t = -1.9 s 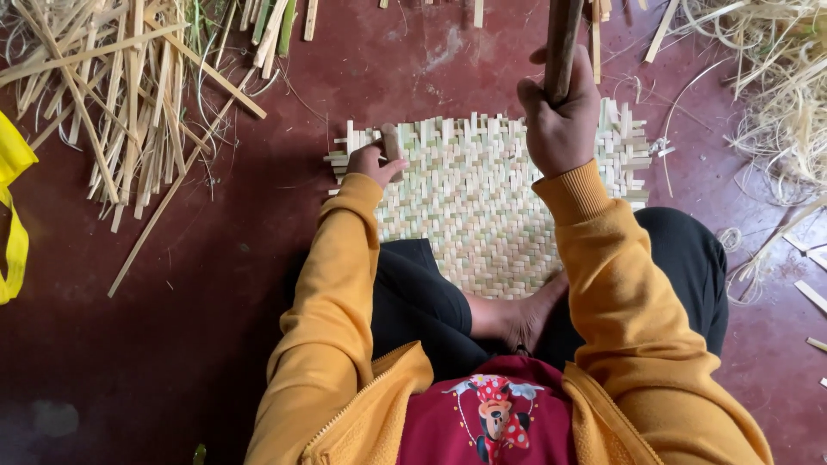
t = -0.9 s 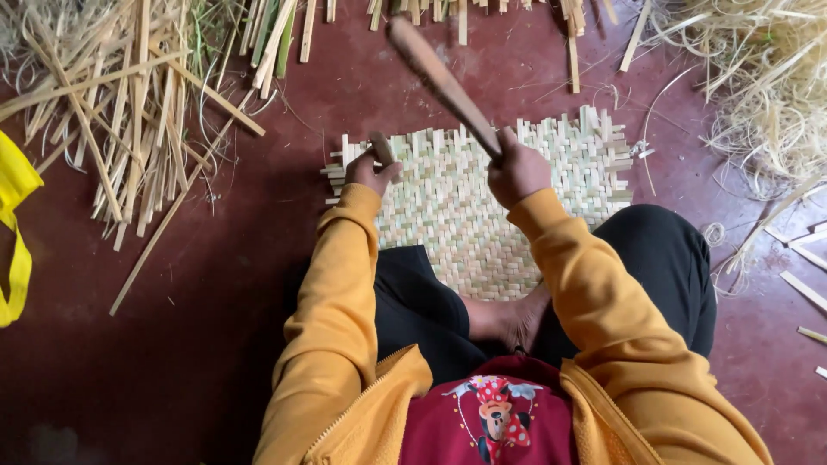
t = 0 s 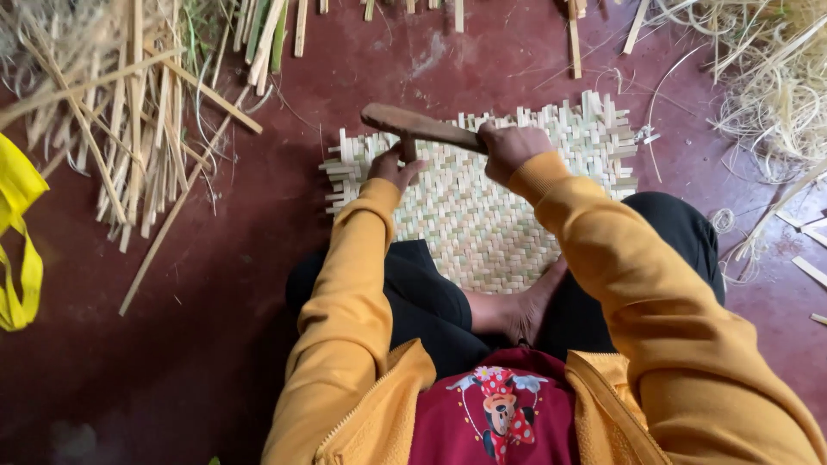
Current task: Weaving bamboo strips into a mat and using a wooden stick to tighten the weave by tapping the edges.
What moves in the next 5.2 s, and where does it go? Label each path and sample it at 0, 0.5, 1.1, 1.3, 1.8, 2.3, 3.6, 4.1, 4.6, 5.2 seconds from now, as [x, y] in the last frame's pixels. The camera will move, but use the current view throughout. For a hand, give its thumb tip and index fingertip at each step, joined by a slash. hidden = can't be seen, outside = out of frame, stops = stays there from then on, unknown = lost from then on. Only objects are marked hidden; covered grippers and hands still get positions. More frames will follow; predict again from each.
long flat wooden beating stick: [429, 128] [448, 94] [564, 19] [451, 99] [465, 127] [636, 19] [676, 28] [538, 60] [585, 42] [764, 5]
small wooden block: [408, 149] [410, 140] [432, 141] [431, 137] [433, 143] [453, 142] [479, 140] [479, 137] [470, 137] [469, 131]
left hand: [426, 162]/[412, 152] [423, 157]/[412, 150] [443, 159]/[433, 154] [443, 159]/[434, 152] [452, 163]/[436, 151] [465, 158]/[450, 156] [489, 158]/[478, 154] [491, 157]/[479, 152] [483, 147]/[475, 148] [478, 152]/[471, 139]
right hand: [498, 152]/[492, 140] [508, 150]/[512, 140] [558, 84]/[559, 66] [528, 129]/[528, 125] [531, 166]/[532, 156] [620, 80]/[624, 63] [653, 82]/[660, 57] [593, 120]/[600, 115] [600, 119]/[630, 69] [763, 53]/[776, 6]

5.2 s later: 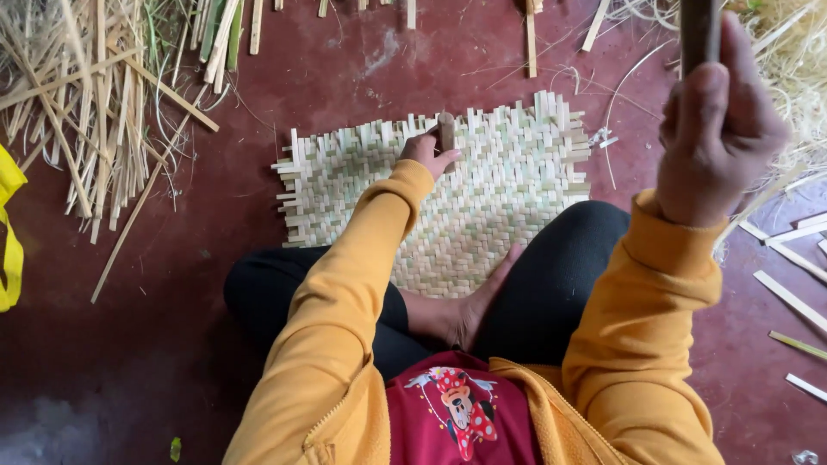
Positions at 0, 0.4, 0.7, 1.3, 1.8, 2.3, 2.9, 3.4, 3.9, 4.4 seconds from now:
long flat wooden beating stick: [700, 28] [516, 52] [484, 120] [704, 48] [522, 82] [644, 58] [499, 121] [723, 53] [672, 46] [517, 119]
small wooden block: [446, 134] [447, 136] [442, 140] [465, 135] [471, 140] [476, 139] [480, 142] [487, 133] [492, 131] [492, 143]
left hand: [453, 156]/[448, 142] [455, 160]/[448, 143] [458, 156]/[443, 148] [473, 158]/[460, 153] [479, 160]/[468, 147] [481, 157]/[475, 145] [484, 158]/[476, 150] [493, 154]/[485, 139] [497, 154]/[486, 144] [499, 159]/[485, 153]
right hand: [698, 76]/[713, 29] [546, 107]/[562, 82] [527, 143]/[531, 122] [723, 142]/[743, 95] [573, 137]/[586, 107] [634, 127]/[649, 100] [534, 161]/[547, 132] [697, 147]/[763, 88] [648, 137]/[674, 109] [562, 161]/[574, 140]

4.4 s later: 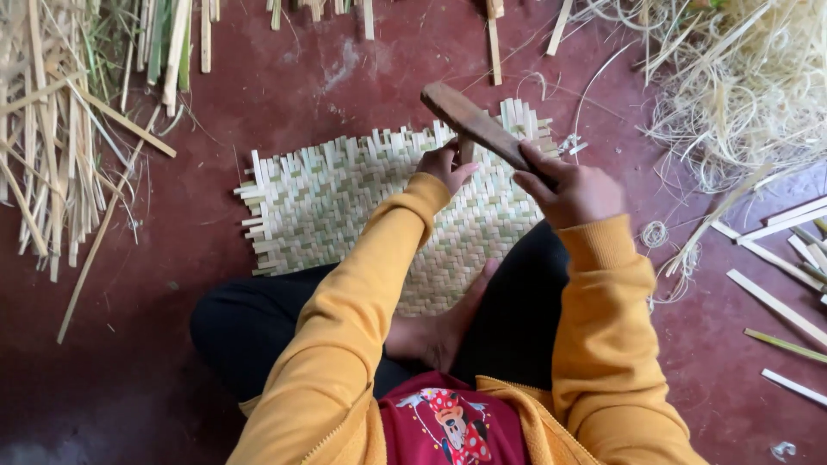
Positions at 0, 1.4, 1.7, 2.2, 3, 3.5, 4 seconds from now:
long flat wooden beating stick: [485, 129] [518, 98] [686, 77] [623, 84] [556, 92] [686, 87] [532, 131]
small wooden block: [465, 150] [482, 131] [500, 127] [503, 128] [515, 129] [514, 138] [512, 149]
left hand: [473, 165]/[460, 160] [496, 153]/[483, 141] [509, 149]/[496, 145] [509, 149]/[496, 150] [521, 158]/[510, 149] stops
right hand: [532, 167]/[541, 146] [551, 172]/[576, 130] [661, 175]/[730, 131] outside/[785, 269] [589, 170]/[613, 132] [654, 183]/[720, 147] [592, 168]/[597, 144]

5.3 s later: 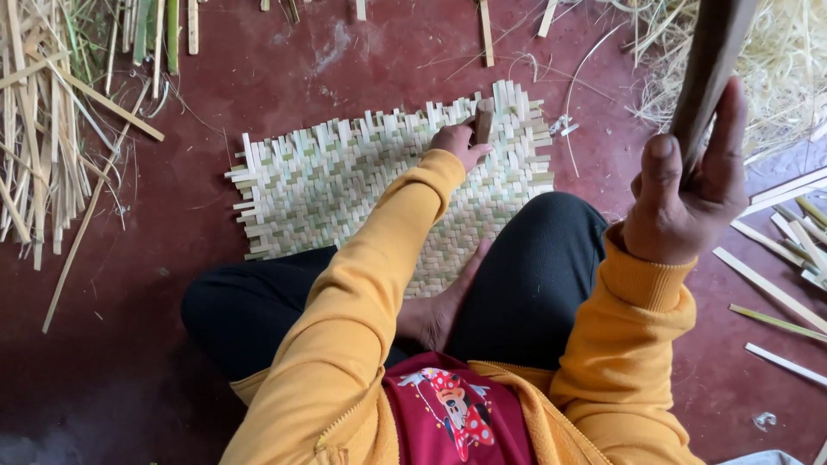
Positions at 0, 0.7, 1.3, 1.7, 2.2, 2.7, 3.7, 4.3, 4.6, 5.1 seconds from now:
long flat wooden beating stick: [711, 58] [506, 105] [674, 64] [484, 108] [471, 117] [608, 64] [462, 115] [552, 68] [604, 59] [487, 66]
small wooden block: [482, 123] [485, 127] [463, 128] [465, 133] [460, 140] [441, 134] [449, 137] [423, 133] stops
left hand: [486, 150]/[476, 143] [492, 149]/[480, 135] [465, 152]/[457, 139] [466, 156]/[460, 145] [470, 155]/[457, 148] [444, 158]/[438, 147] [454, 157]/[438, 151] [423, 163]/[419, 148] stops
right hand: [657, 140]/[726, 91] [534, 169]/[547, 135] [651, 152]/[691, 107] [516, 160]/[532, 131] [505, 167]/[516, 136] [602, 135]/[643, 86] [506, 147]/[516, 128] [554, 140]/[590, 91] [578, 115]/[615, 72] [489, 138]/[506, 102]

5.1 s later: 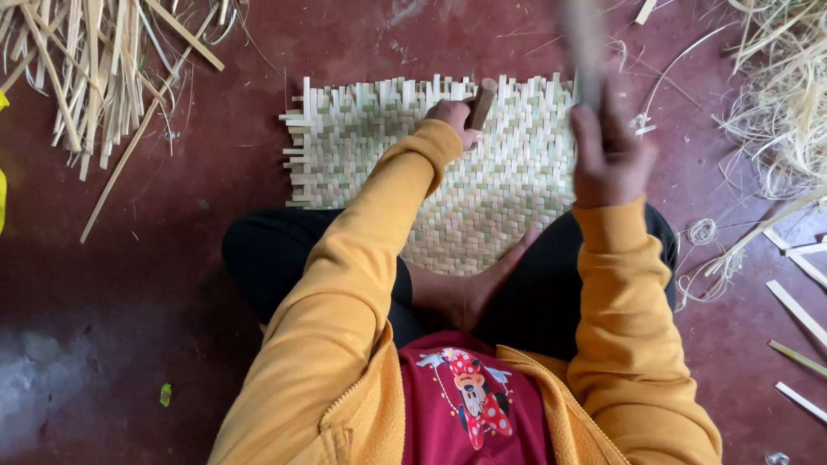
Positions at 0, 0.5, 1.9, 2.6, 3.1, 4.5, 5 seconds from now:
long flat wooden beating stick: [584, 39] [600, 53] [590, 43] [595, 101] [581, 74] [492, 151] [515, 133]
small wooden block: [482, 105] [448, 110] [405, 111] [462, 110] [459, 112] [429, 118] [435, 115]
left hand: [481, 137]/[467, 126] [461, 135]/[445, 130] [423, 125]/[412, 114] [472, 127]/[458, 109] [465, 128]/[455, 115] [441, 136]/[420, 120] [445, 136]/[428, 104]
right hand: [566, 121]/[596, 83] [580, 124]/[602, 88] [546, 147]/[546, 135] [544, 190]/[559, 171] [567, 169]/[576, 150] [517, 216]/[519, 206] [516, 200]/[520, 195]

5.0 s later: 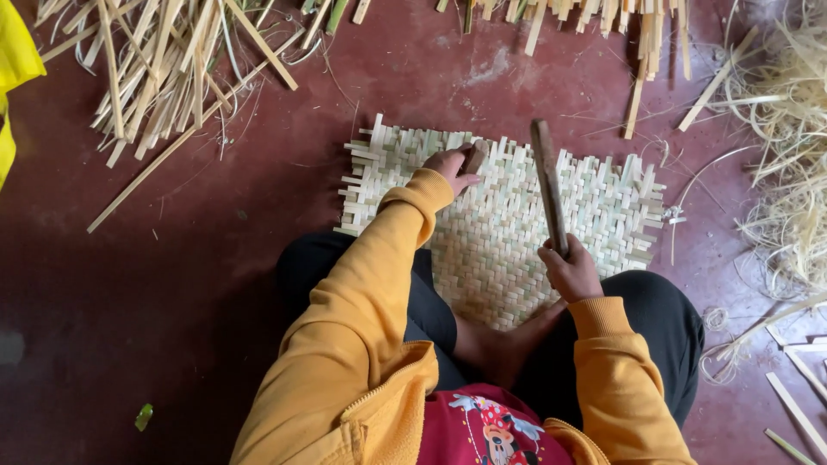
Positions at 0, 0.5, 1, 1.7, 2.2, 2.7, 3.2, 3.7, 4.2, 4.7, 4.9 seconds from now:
long flat wooden beating stick: [549, 189] [553, 197] [601, 120] [515, 159] [652, 128] [682, 78] [610, 103] [584, 110] [478, 104] [520, 87] [563, 86]
small wooden block: [473, 160] [476, 162] [477, 157] [479, 151] [450, 149] [451, 151] [432, 143] [425, 144] [425, 143] [398, 138] [403, 138]
left hand: [480, 181]/[467, 149] [481, 183]/[469, 151] [480, 178]/[474, 152] [480, 176]/[475, 155] [459, 169]/[447, 148] [454, 171]/[446, 146] [438, 165]/[426, 143] [429, 167]/[416, 148] [427, 165]/[420, 144] [405, 165]/[388, 149] [408, 165]/[391, 150]
right hand: [542, 251]/[545, 247] [548, 258]/[551, 250] [590, 209]/[612, 186] [568, 220]/[568, 208] [592, 223]/[597, 223] [602, 157]/[611, 149] [574, 205]/[580, 203] [559, 200]/[562, 197] [511, 193]/[515, 185] [527, 177]/[532, 168] [534, 152]/[539, 144]

